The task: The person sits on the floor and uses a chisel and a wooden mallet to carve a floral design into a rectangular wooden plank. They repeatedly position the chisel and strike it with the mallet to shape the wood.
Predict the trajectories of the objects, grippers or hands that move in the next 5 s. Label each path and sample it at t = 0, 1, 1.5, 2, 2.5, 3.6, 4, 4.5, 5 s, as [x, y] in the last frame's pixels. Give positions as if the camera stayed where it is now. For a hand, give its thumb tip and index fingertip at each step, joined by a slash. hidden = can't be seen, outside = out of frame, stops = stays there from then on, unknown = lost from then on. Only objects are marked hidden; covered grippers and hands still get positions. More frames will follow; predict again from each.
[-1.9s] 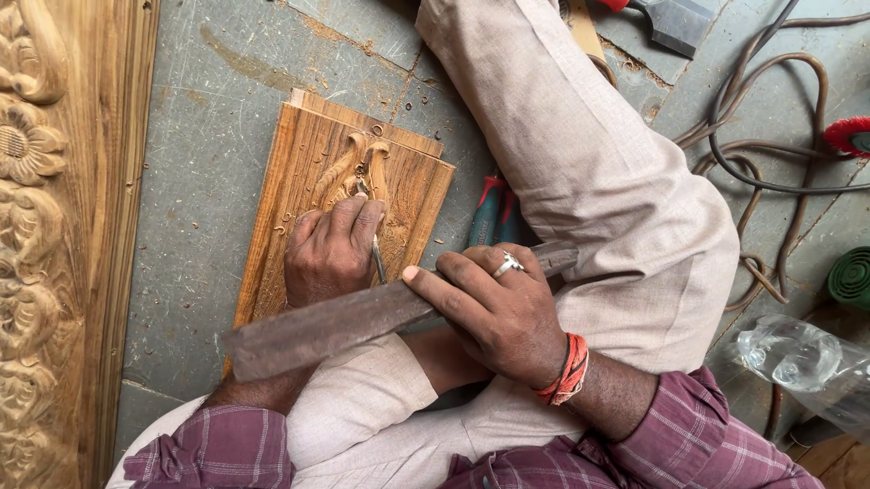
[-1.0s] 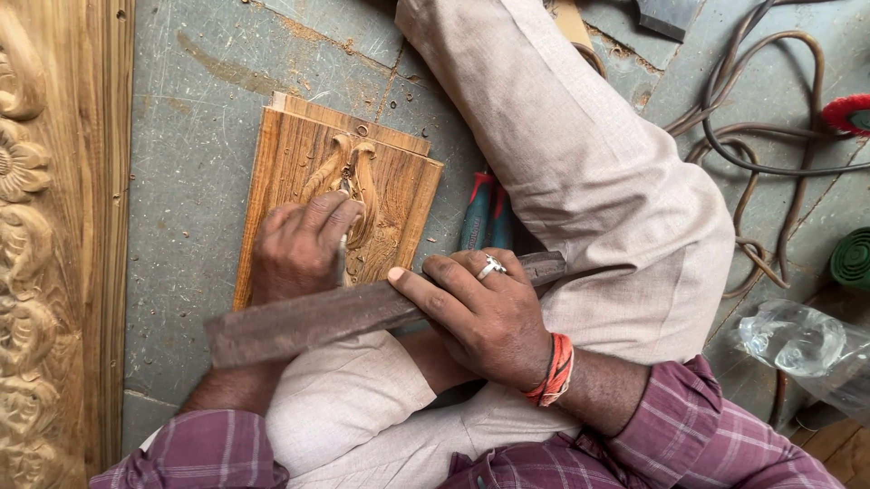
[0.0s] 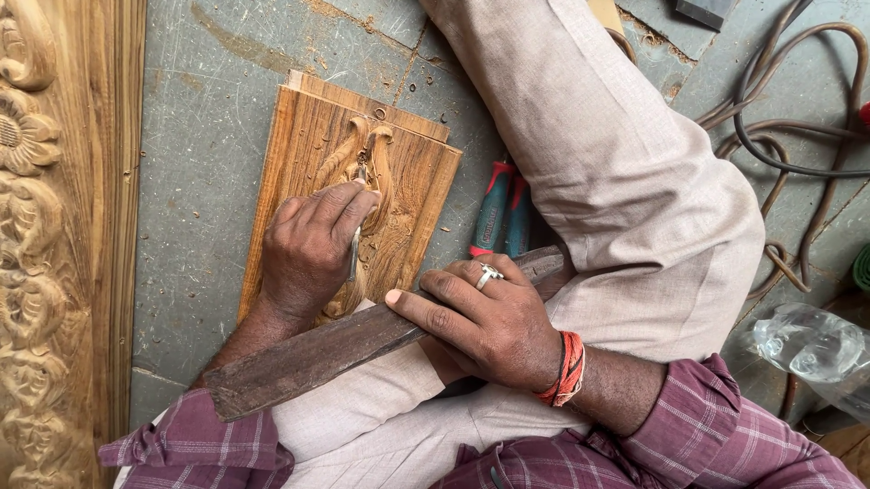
dark wooden mallet stick: [387, 327] [396, 289] [486, 134] [448, 166] [450, 162] [450, 163] [444, 173] [439, 185] [459, 191]
thin metal carving chisel: [357, 231] [355, 228] [271, 150] [313, 134] [336, 125] [384, 155] [394, 162] [402, 159] [407, 159]
left hand: [353, 214]/[369, 193] [354, 206]/[363, 187] [309, 154]/[301, 147] [315, 142]/[292, 88] [338, 133]/[341, 130] [384, 150]/[387, 133] [396, 165]/[401, 140] [396, 173]/[404, 155] [393, 169]/[403, 155]
right hand: [427, 327]/[392, 293] [438, 293]/[417, 252] [453, 222]/[475, 170] [428, 225]/[444, 179] [431, 227]/[450, 166] [434, 202]/[441, 103] [434, 214]/[453, 118] [430, 228]/[457, 141] [445, 249]/[476, 176]

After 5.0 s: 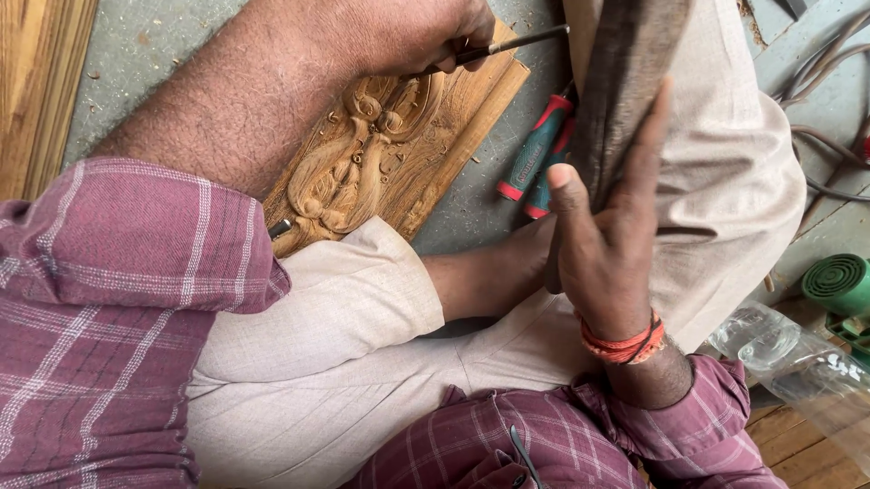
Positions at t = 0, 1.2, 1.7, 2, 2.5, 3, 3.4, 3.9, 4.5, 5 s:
dark wooden mallet stick: [618, 102] [646, 96] [610, 84] [602, 83] [476, 97] [435, 248] [422, 242] [435, 179] [441, 135] [426, 230]
thin metal carving chisel: [483, 52] hidden [336, 40] [412, 32] [434, 123] [448, 97] [441, 95] [441, 84] [442, 55] outside
right hand: [550, 170]/[655, 90] [588, 144]/[689, 67] [571, 141]/[638, 68] [564, 140]/[622, 65] [526, 181]/[562, 121] [489, 249]/[473, 193] [484, 250]/[470, 189] [492, 215]/[514, 129] [490, 209]/[529, 112] [485, 245]/[494, 166]

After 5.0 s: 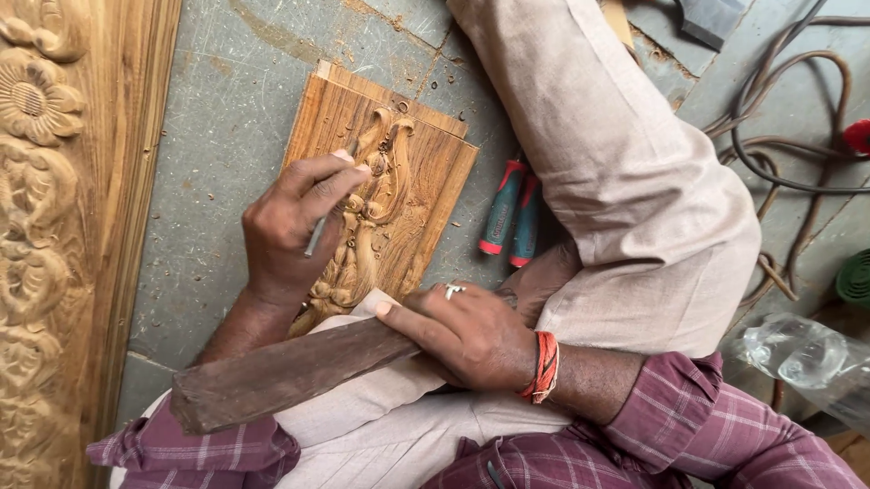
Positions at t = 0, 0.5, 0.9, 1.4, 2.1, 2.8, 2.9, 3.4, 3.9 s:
dark wooden mallet stick: [353, 350] [362, 330] [358, 326] [364, 261] [389, 223] [494, 193] [489, 197] [454, 210] [453, 218]
thin metal carving chisel: [328, 206] [365, 215] [357, 214] [365, 199] [292, 214] [226, 227] [229, 226] [265, 185] [321, 154]
left hand: [342, 185]/[366, 172] [371, 202]/[387, 188] [366, 202]/[383, 185] [388, 222]/[381, 179] [374, 204]/[383, 179] [249, 237]/[239, 224] [248, 232]/[239, 209] [275, 201]/[268, 185] [321, 161]/[318, 142]
right hand: [424, 345]/[389, 299] [424, 336]/[386, 288] [422, 326]/[388, 279] [419, 298]/[410, 235] [424, 284]/[446, 226] [456, 233]/[490, 188] [452, 236]/[487, 192] [436, 238]/[444, 231] [438, 264]/[457, 213]

